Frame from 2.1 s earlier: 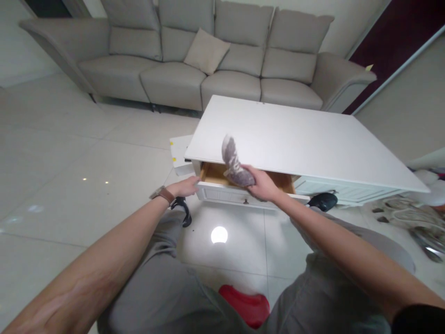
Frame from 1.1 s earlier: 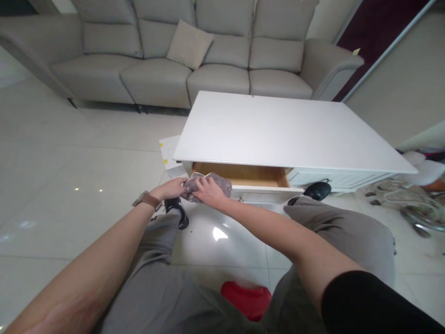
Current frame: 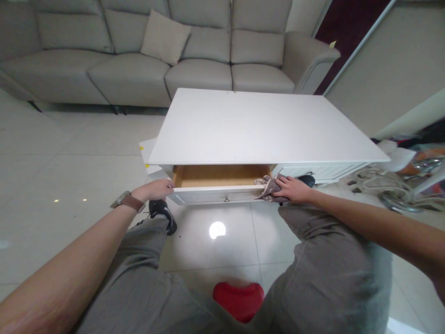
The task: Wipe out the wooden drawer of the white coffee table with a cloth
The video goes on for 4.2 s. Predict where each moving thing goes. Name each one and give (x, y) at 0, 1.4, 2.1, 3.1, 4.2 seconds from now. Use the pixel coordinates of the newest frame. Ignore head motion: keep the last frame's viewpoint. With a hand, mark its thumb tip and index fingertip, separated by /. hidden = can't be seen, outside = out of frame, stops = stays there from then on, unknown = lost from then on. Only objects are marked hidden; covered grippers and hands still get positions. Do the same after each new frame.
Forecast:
gray-purple patterned cloth: (271, 187) (198, 191) (249, 191) (246, 187) (240, 179)
left hand: (173, 193)/(173, 194) (180, 192)/(177, 193) (185, 189)/(183, 190) (174, 186)/(172, 187) (170, 187)/(172, 179)
right hand: (283, 196)/(272, 194) (203, 201)/(194, 198) (264, 196)/(250, 191) (259, 188)/(245, 185) (253, 180)/(239, 176)

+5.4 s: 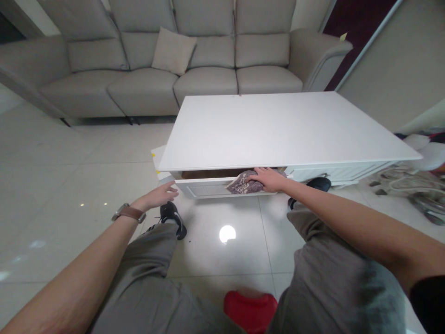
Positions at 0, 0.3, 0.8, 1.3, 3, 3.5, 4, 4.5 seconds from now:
gray-purple patterned cloth: (247, 183) (247, 183) (246, 183) (246, 182) (273, 184) (240, 197) (263, 189) (294, 177)
left hand: (181, 193)/(179, 183) (181, 194)/(178, 182) (182, 194)/(179, 183) (181, 191)/(181, 180) (185, 188)/(184, 183) (188, 187)/(186, 182) stops
right hand: (260, 185)/(246, 181) (259, 186)/(246, 181) (259, 186)/(246, 181) (259, 185)/(245, 181) (266, 199)/(260, 200) (234, 205)/(230, 206) unknown

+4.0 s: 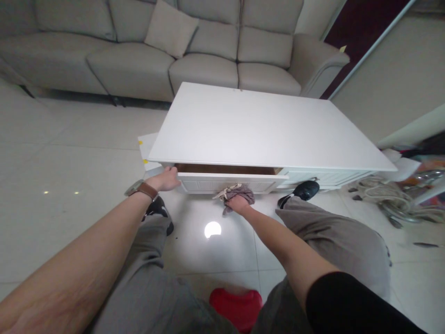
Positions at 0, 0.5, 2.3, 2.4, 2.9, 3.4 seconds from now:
gray-purple patterned cloth: (258, 188) (290, 179) (282, 190) (284, 189) (255, 179) (228, 180)

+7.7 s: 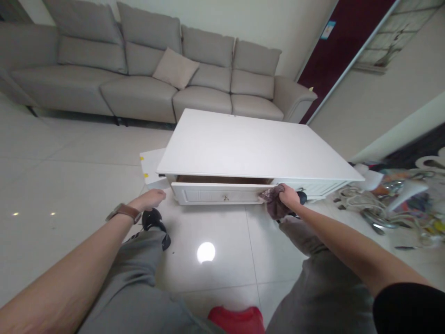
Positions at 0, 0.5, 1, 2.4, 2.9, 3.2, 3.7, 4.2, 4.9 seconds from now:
gray-purple patterned cloth: (276, 199) (266, 186) (223, 185) (265, 190) (239, 188) (208, 187) (212, 189) (264, 190) (270, 190)
left hand: (168, 197)/(168, 198) (178, 192)/(178, 193) (179, 195)/(178, 192) (180, 196)/(177, 198) (179, 196)/(178, 195) (173, 198)/(177, 195) (172, 197)/(176, 188) (183, 198)/(183, 191) (183, 200)/(183, 190)
right hand: (283, 192)/(280, 185) (258, 189)/(253, 184) (206, 188)/(205, 181) (261, 187)/(260, 184) (226, 187)/(227, 184) (187, 187)/(188, 184) (194, 196)/(192, 186) (258, 192)/(258, 186) (275, 184)/(273, 181)

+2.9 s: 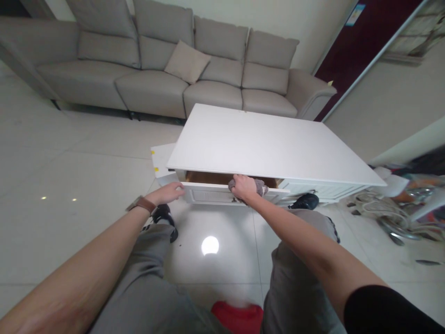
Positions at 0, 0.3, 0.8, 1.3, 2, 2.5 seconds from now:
gray-purple patterned cloth: (248, 186) (216, 184) (219, 187) (274, 191) (280, 190) (282, 189)
right hand: (234, 185)/(235, 182) (195, 184)/(196, 180) (202, 192)/(200, 183) (267, 192)/(267, 185) (285, 184)/(283, 181) (277, 186)/(279, 183)

